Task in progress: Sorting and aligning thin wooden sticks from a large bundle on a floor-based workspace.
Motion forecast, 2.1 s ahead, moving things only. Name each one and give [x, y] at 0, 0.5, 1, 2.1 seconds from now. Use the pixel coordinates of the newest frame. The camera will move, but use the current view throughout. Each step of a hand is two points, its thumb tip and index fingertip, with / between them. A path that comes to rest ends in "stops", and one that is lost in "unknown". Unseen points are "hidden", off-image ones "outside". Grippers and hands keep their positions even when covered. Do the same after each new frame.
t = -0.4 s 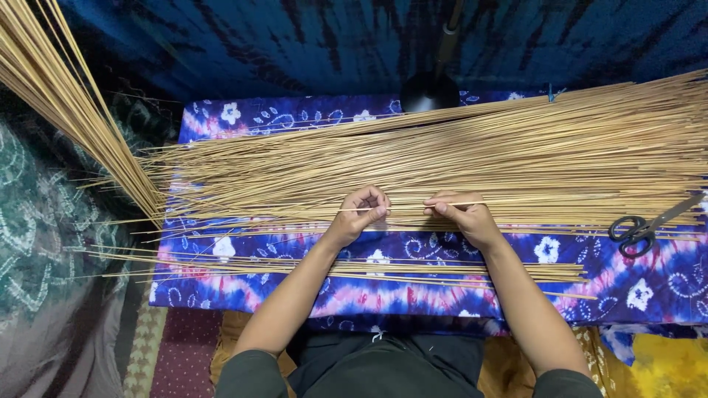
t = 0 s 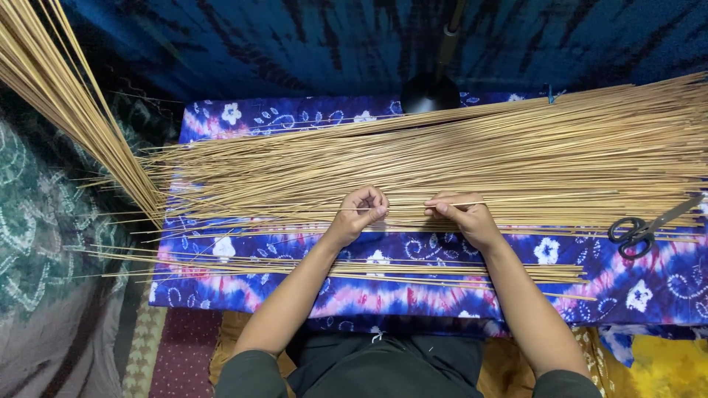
thin wooden stick: [407, 206] [407, 205] [407, 205] [411, 189]
left hand: [387, 207]/[378, 208] [387, 206]/[375, 209] [387, 205]/[373, 208] [364, 186]/[360, 188]
right hand: [438, 205]/[426, 205] [441, 203]/[426, 204] [442, 202]/[428, 203] [472, 182]/[458, 183]

